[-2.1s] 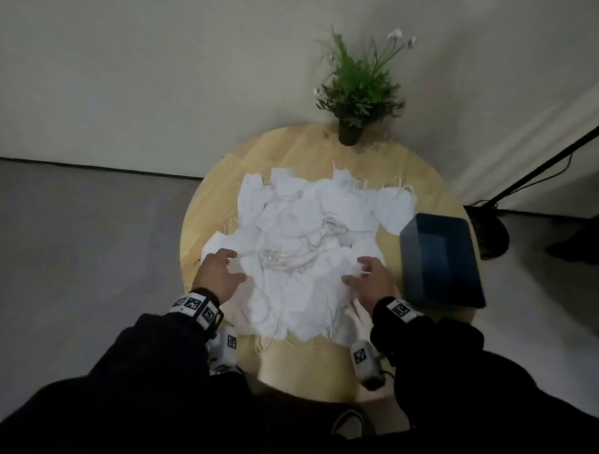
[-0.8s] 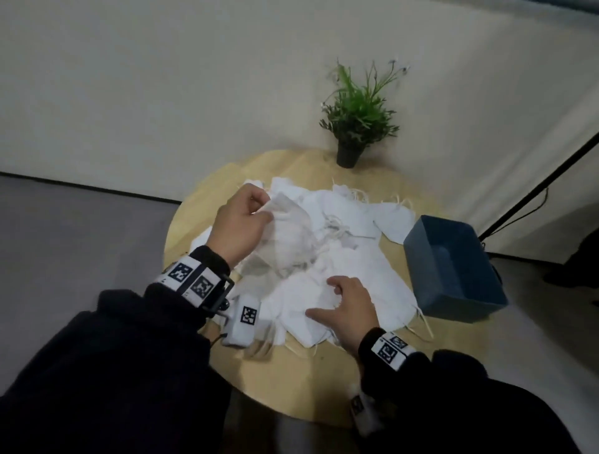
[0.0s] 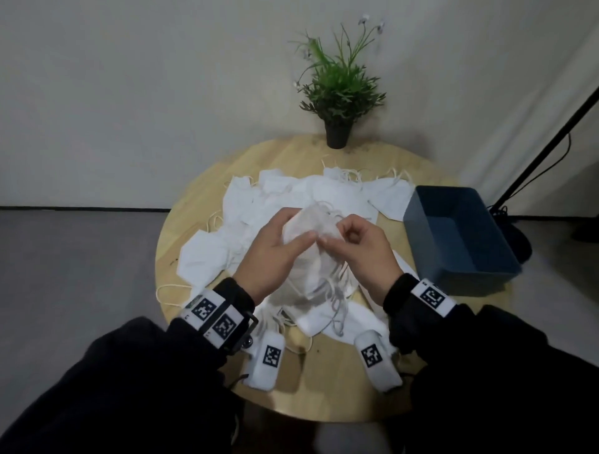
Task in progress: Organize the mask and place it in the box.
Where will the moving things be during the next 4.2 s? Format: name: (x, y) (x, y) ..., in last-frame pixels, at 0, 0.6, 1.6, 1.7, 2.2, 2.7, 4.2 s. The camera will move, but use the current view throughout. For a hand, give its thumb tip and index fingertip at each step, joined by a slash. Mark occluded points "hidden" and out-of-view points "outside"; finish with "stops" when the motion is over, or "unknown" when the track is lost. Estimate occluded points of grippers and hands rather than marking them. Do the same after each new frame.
dark blue plastic box: (459, 239) (459, 239) (459, 239) (459, 239) (462, 237) (452, 277) (482, 282)
white folded mask: (309, 251) (291, 248) (321, 264) (331, 276) (320, 250) (378, 208) (434, 246)
white folded mask: (316, 257) (294, 252) (322, 267) (332, 277) (320, 251) (375, 211) (434, 248)
left hand: (315, 224)/(314, 218) (279, 237)/(280, 197) (294, 276)/(308, 267) (304, 287)/(315, 279) (290, 253)/(296, 242) (354, 179)/(371, 177) (407, 229)/(416, 226)
right hand: (318, 243)/(336, 240) (343, 230)/(351, 239) (370, 282)/(365, 272) (372, 274)/(360, 261) (452, 262)/(441, 246) (476, 297)/(461, 299) (483, 231)/(486, 232)

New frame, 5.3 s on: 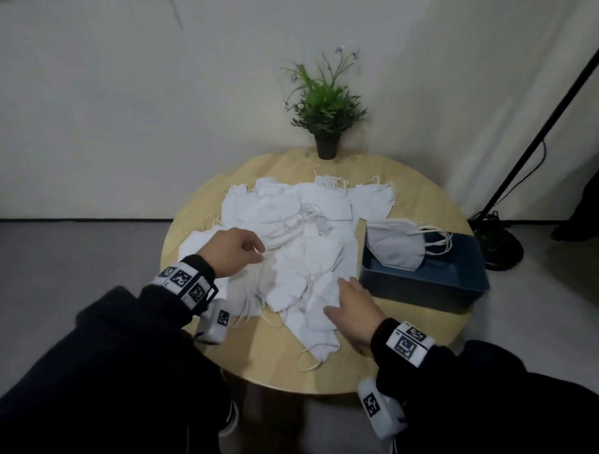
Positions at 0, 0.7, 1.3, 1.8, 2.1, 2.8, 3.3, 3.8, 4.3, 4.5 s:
white folded mask: (281, 271) (276, 245) (299, 248) (301, 254) (331, 246) (417, 242) (406, 239) stops
white folded mask: (325, 300) (315, 281) (303, 257) (304, 256) (333, 248) (419, 242) (407, 236) stops
white folded mask: hidden hidden hidden hidden hidden hidden hidden (246, 282) (251, 282) (236, 271)
white folded mask: hidden hidden hidden hidden hidden hidden hidden (301, 255) (309, 252) (300, 235)
left hand: (261, 257)/(262, 253) (270, 227)/(270, 233) (293, 229)/(291, 229) (284, 247)/(287, 225) (310, 221)/(321, 212) (395, 225)/(402, 217) (378, 220)/(379, 207) (245, 264)/(244, 257) (240, 281)/(234, 247) (231, 244)/(232, 239)
right hand: (325, 304)/(337, 287) (326, 270)/(324, 263) (316, 273)/(319, 263) (328, 258)/(334, 253) (363, 236)/(363, 238) (468, 235)/(469, 235) (452, 216)/(453, 213) (313, 251)/(319, 243) (321, 254)/(330, 222) (316, 235)/(316, 230)

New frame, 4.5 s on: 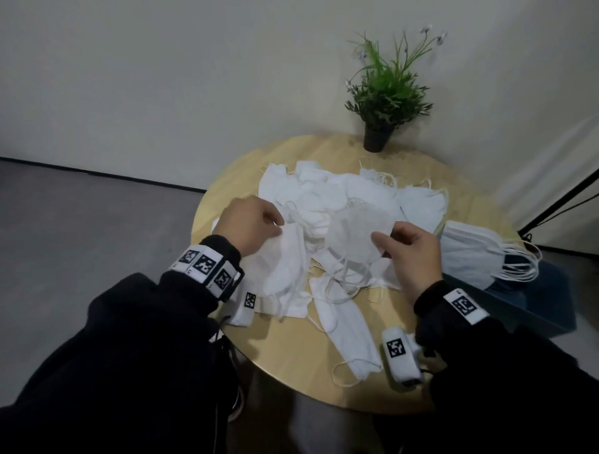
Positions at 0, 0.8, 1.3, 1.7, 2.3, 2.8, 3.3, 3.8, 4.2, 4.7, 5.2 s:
white folded mask: (279, 262) (361, 251) (359, 247) (461, 208) (474, 261) (475, 260) (476, 258) (476, 258) (476, 258) (476, 258) hidden
white folded mask: (358, 234) (368, 253) (361, 249) (460, 210) (475, 260) (473, 257) (471, 255) hidden hidden hidden hidden
white folded mask: hidden hidden hidden hidden hidden hidden (292, 244) (296, 208) (363, 250) (350, 228) (408, 247)
white folded mask: hidden hidden hidden hidden hidden hidden (353, 260) (363, 240) (376, 254) (355, 231) (416, 251)
left hand: (278, 231)/(280, 225) (362, 217)/(364, 215) (337, 209)/(339, 205) (427, 186)/(422, 182) (447, 239)/(443, 234) (396, 218)/(393, 215) (280, 248)/(269, 225) (289, 189)/(291, 186) (362, 233)/(363, 230) (327, 220)/(333, 211) (399, 220)/(419, 206)
right hand: (376, 237)/(379, 233) (394, 233)/(377, 231) (410, 250)/(405, 264) (537, 229)/(534, 240) (526, 267)/(532, 274) (466, 245)/(466, 248) (359, 273)/(386, 250) (384, 241)/(383, 240) (390, 224)/(379, 226) (413, 238)/(415, 247) (439, 249)/(446, 251)

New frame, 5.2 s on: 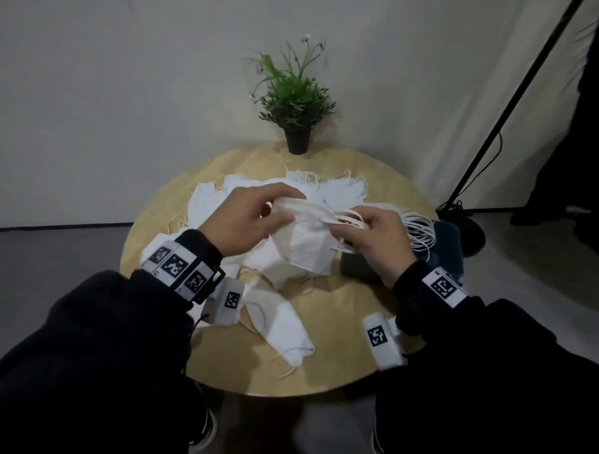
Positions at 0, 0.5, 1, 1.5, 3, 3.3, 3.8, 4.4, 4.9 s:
white folded mask: (305, 234) (387, 232) (380, 233) (375, 228) (375, 228) (375, 228) (375, 228) hidden hidden
white folded mask: (308, 236) (392, 233) (385, 232) (376, 227) hidden hidden hidden hidden hidden
white folded mask: (162, 254) (162, 254) (162, 254) hidden (146, 221) (172, 234) (234, 234) (367, 209) (385, 238)
white folded mask: hidden hidden hidden (270, 264) (219, 222) (190, 230) (240, 235) (368, 211) (385, 237)
left hand: (287, 212)/(302, 195) (369, 212)/(377, 206) (351, 222)/(358, 208) (188, 231)/(183, 226) (143, 203)/(159, 195) (172, 226)/(183, 214) (232, 211)/(234, 198) (342, 189)/(346, 181) (362, 223)/(366, 216)
right hand: (331, 230)/(336, 230) (434, 224)/(442, 229) (422, 225)/(431, 223) (276, 240)/(278, 240) (228, 207)/(227, 204) (199, 208)/(195, 205) (291, 234)/(283, 243) (413, 206)/(418, 209) (430, 238)/(438, 241)

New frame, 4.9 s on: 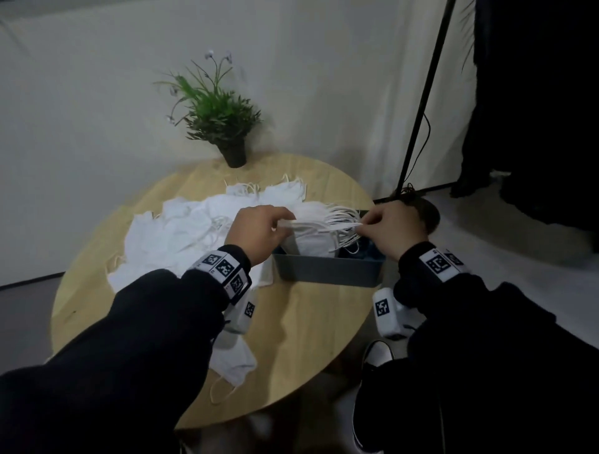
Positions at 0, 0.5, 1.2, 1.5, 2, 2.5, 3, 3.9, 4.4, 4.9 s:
white folded mask: (309, 238) (294, 233) (294, 233) (294, 233) (294, 233) (294, 233) hidden hidden hidden hidden
white folded mask: (312, 236) (300, 229) (300, 229) hidden hidden hidden hidden hidden hidden hidden
white folded mask: hidden hidden (193, 231) (182, 244) (165, 213) (197, 228) (202, 243) (314, 230) (316, 233) (312, 237)
white folded mask: hidden hidden (202, 263) (201, 271) (223, 242) (202, 232) (208, 254) (316, 230) stops
left hand: (288, 227)/(291, 219) (225, 219)/(226, 213) (191, 253)/(184, 241) (178, 259)/(168, 262) (143, 240)/(148, 236) (176, 245)/(163, 215) (173, 248)/(172, 216) (294, 215)/(316, 206) (294, 233)/(303, 219) (203, 283)/(192, 266)
right hand: (353, 228)/(360, 231) (296, 206)/(295, 211) (209, 258)/(220, 264) (212, 267)/(215, 260) (225, 226)/(243, 248) (200, 229)/(199, 235) (241, 252)/(246, 257) (349, 224)/(353, 221) (351, 224)/(345, 215) (218, 276)/(239, 266)

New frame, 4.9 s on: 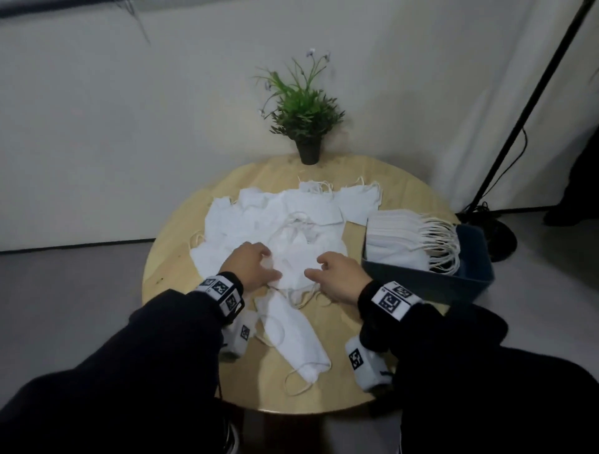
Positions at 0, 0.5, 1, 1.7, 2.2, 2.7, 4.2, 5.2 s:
white folded mask: (285, 243) (271, 249) (252, 202) (315, 263) (397, 223) (399, 240) (385, 242) (385, 242)
white folded mask: (299, 267) (287, 289) (290, 271) (318, 271) (401, 227) (402, 239) (386, 239) (386, 239)
left hand: (279, 273)/(268, 255) (256, 264)/(251, 235) (227, 198)/(229, 198) (295, 236)/(321, 221) (363, 211)/(384, 202) (383, 249)/(390, 212) (371, 234)/(369, 199) (232, 250)/(224, 233)
right hand: (301, 270)/(317, 263) (301, 262)/(303, 259) (302, 263)/(307, 265) (330, 270)/(346, 272) (458, 221)/(466, 218) (452, 223)/(448, 230) (422, 212)/(398, 229) (297, 240)/(302, 231)

